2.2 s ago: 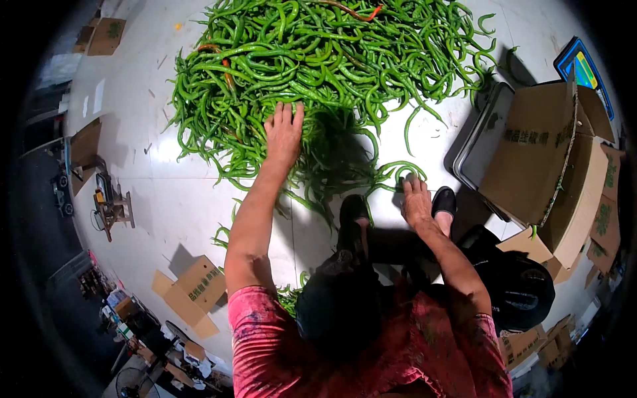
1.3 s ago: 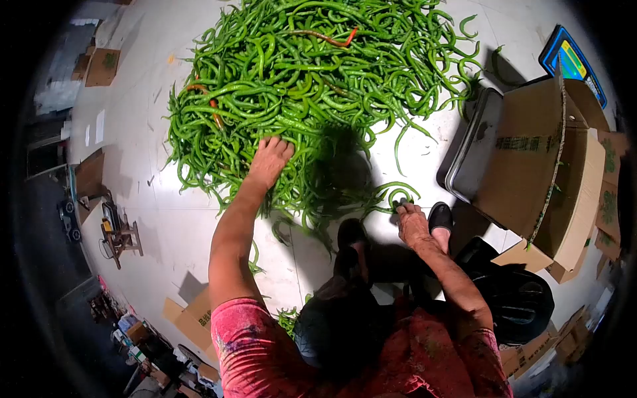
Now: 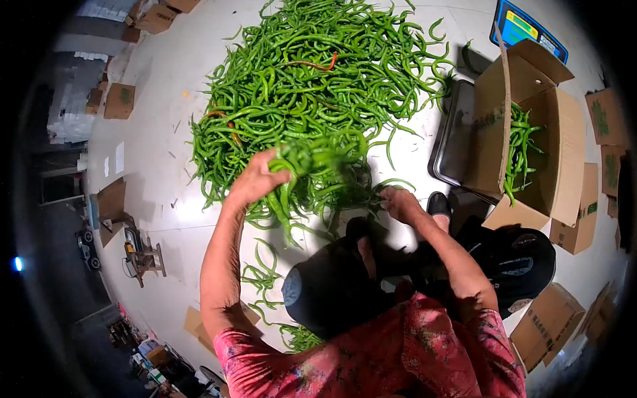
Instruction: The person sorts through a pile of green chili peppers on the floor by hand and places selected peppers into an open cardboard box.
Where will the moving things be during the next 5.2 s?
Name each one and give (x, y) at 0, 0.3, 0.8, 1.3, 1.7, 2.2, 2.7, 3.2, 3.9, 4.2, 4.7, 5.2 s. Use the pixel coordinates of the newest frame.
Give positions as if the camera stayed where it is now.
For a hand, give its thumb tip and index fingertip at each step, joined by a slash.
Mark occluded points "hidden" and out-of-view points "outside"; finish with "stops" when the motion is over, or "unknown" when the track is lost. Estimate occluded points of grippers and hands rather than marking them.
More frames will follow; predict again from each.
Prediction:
bunch of green chili peppers: (296, 171) (276, 167) (338, 215) (379, 228) (378, 226) (403, 203) (413, 207) (414, 211) (425, 226) (407, 237) (379, 211) (356, 240)
left hand: (293, 176)/(294, 153) (273, 164)/(278, 146) (332, 187)/(341, 169) (383, 195)/(379, 185) (361, 184)/(343, 160) (374, 217)/(369, 204) (339, 208)/(352, 185) (262, 253)/(259, 235) (409, 253)/(406, 225) (385, 251)/(391, 228) (405, 217)/(394, 195) (344, 238)/(364, 222)
right hand: (386, 206)/(385, 196) (376, 200)/(368, 190) (389, 266)/(356, 218) (382, 230)/(357, 194) (366, 224)/(352, 192) (399, 189)/(384, 165) (401, 194)/(390, 172) (394, 212)/(389, 185) (411, 213)/(400, 180) (420, 217)/(395, 190) (392, 238)/(391, 216) (439, 200)/(473, 147)

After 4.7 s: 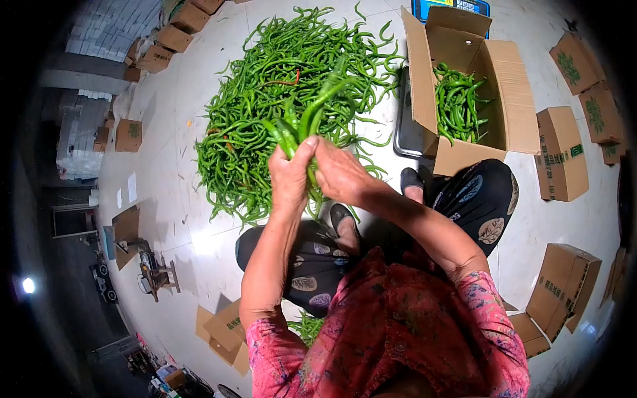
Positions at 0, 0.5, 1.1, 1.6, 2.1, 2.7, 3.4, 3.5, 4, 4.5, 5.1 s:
bunch of green chili peppers: (301, 144) (278, 154) (283, 160) (298, 166) (304, 166) (298, 165) (372, 147) (384, 150) (471, 100) (447, 105) hidden
left hand: (311, 139)/(309, 132) (268, 150)/(282, 144) (264, 152)/(281, 142) (293, 159)/(298, 146) (298, 159)/(305, 148) (295, 165)/(300, 152) (381, 177)/(371, 139) (388, 179)/(376, 134) (312, 136)/(319, 125) (268, 165)/(270, 160) (314, 178)/(314, 170)
right hand: (321, 168)/(315, 151) (347, 132)/(366, 92) (340, 125)/(318, 134) (347, 139)/(331, 135) (362, 135)/(349, 135) (382, 120)/(366, 127) (365, 148)/(355, 143) (383, 140)/(368, 133) (491, 81)/(454, 60) (442, 81)/(443, 70) (373, 191)/(373, 177)

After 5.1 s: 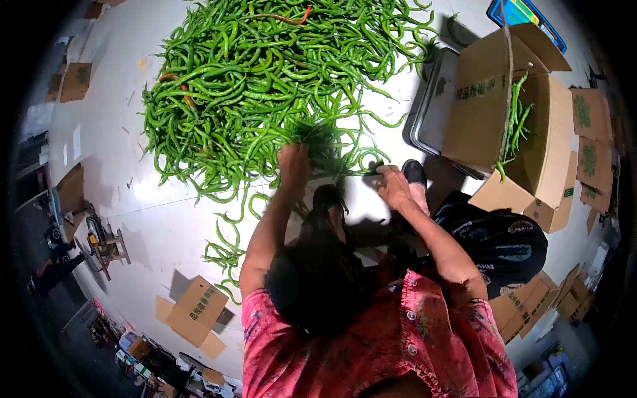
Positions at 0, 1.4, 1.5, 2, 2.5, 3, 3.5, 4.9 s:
bunch of long green chili peppers: (302, 137) (318, 131) (308, 127) (243, 125) (252, 113) (369, 131) (354, 138) (440, 155)
bunch of curled green chili peppers: (366, 159) (376, 146) (375, 138) (424, 109) (505, 243) (532, 258) (592, 142) hidden
left hand: (305, 157)/(307, 146) (314, 150)/(312, 138) (313, 149)/(313, 137) (250, 157)/(249, 122) (338, 247)/(304, 152) (450, 226)/(442, 175) (432, 232)/(417, 172) (427, 232)/(455, 193)
right hand: (379, 186)/(380, 169) (384, 146)/(382, 141) (385, 138)/(381, 135) (446, 127)/(434, 99) (531, 265)/(520, 196) (558, 256)/(549, 207) (590, 158)/(599, 135) (483, 277)/(473, 226)

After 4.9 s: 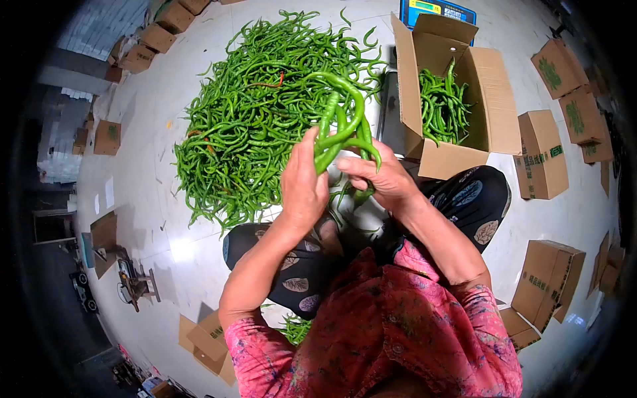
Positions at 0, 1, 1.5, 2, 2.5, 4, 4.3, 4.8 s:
bunch of long green chili peppers: (340, 129) (326, 130) (453, 58) (452, 92) hidden hidden hidden hidden
handful of straight green chili peppers: hidden (391, 159) (386, 168) (326, 118) (250, 231) (348, 186) (348, 189) (342, 185)
left hand: (322, 162)/(314, 128) (345, 134)/(342, 118) (465, 40)/(445, 34) (346, 117)/(337, 123) (252, 236)/(253, 237) (340, 197)/(339, 196) (327, 203)/(327, 202) (255, 226)/(254, 223)
right hand: (342, 160)/(337, 142) (373, 146)/(362, 143) (375, 163)/(367, 159) (326, 155)/(333, 116) (360, 212)/(366, 208) (347, 193)/(345, 197) (344, 186)/(343, 188) (336, 184)/(339, 192)

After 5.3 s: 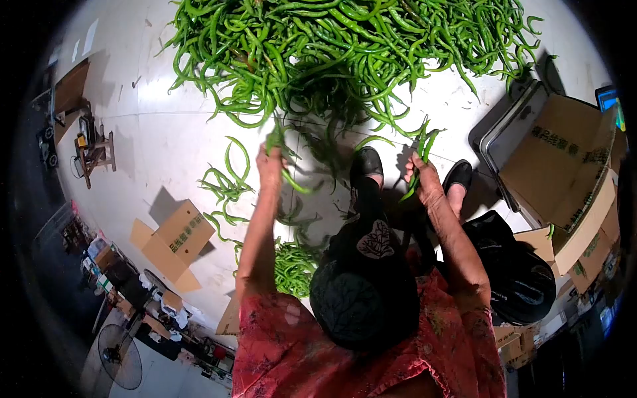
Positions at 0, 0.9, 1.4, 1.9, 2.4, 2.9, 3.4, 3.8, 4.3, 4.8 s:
handful of straight green chili peppers: (420, 156) (429, 148) (547, 167) (582, 252) (578, 287) (562, 264) (559, 273) (563, 274) (582, 297) (579, 292)
handful of curved green chili peppers: (279, 154) (316, 142) (433, 109) (554, 198) (578, 292) (554, 227) (569, 253) (571, 256) (570, 269) (559, 288)
left hand: (281, 146)/(280, 144) (327, 150)/(322, 136) (421, 121)/(424, 94) (592, 187)/(584, 137) (594, 294)/(602, 264) (568, 228)/(574, 204) (568, 270)/(585, 234) (560, 284)/(579, 241) (560, 284)/(571, 261) (563, 293)/(570, 275)
right hand: (414, 153)/(408, 159) (420, 148)/(414, 150) (526, 186)/(512, 175) (563, 272)/(556, 251) (553, 313)/(571, 276) (533, 285)/(556, 257) (543, 287)/(544, 270) (544, 292)/(549, 269) (579, 304)/(587, 281) (580, 302)/(592, 266)

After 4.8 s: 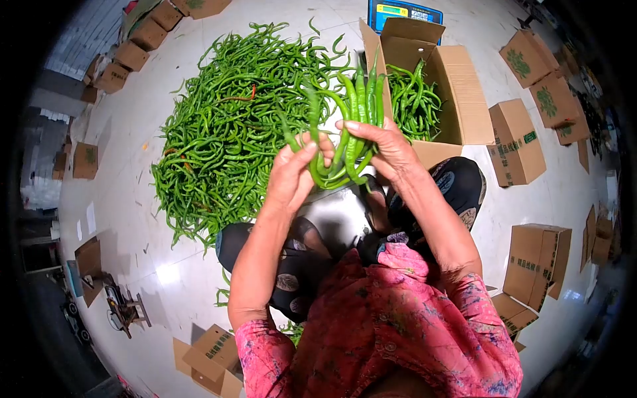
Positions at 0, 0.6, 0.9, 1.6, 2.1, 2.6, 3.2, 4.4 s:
handful of straight green chili peppers: (361, 124) (377, 134) (360, 141) (353, 135) (370, 127) (441, 67) (394, 114) hidden
handful of curved green chili peppers: (317, 149) (297, 147) (298, 155) (299, 153) (317, 151) (212, 162) (211, 284) (229, 282)
left hand: (314, 146)/(322, 137) (282, 130)/(285, 118) (264, 128)/(279, 124) (283, 129)/(293, 127) (311, 132)/(317, 128) (209, 149)/(209, 143) (203, 280)/(205, 276) (239, 266)/(234, 270)
right hand: (351, 126)/(345, 109) (367, 145)/(360, 124) (352, 149)/(344, 132) (342, 152)/(333, 127) (355, 144)/(352, 122) (430, 69)/(430, 65) (391, 104)/(391, 95) (363, 106)/(367, 101)

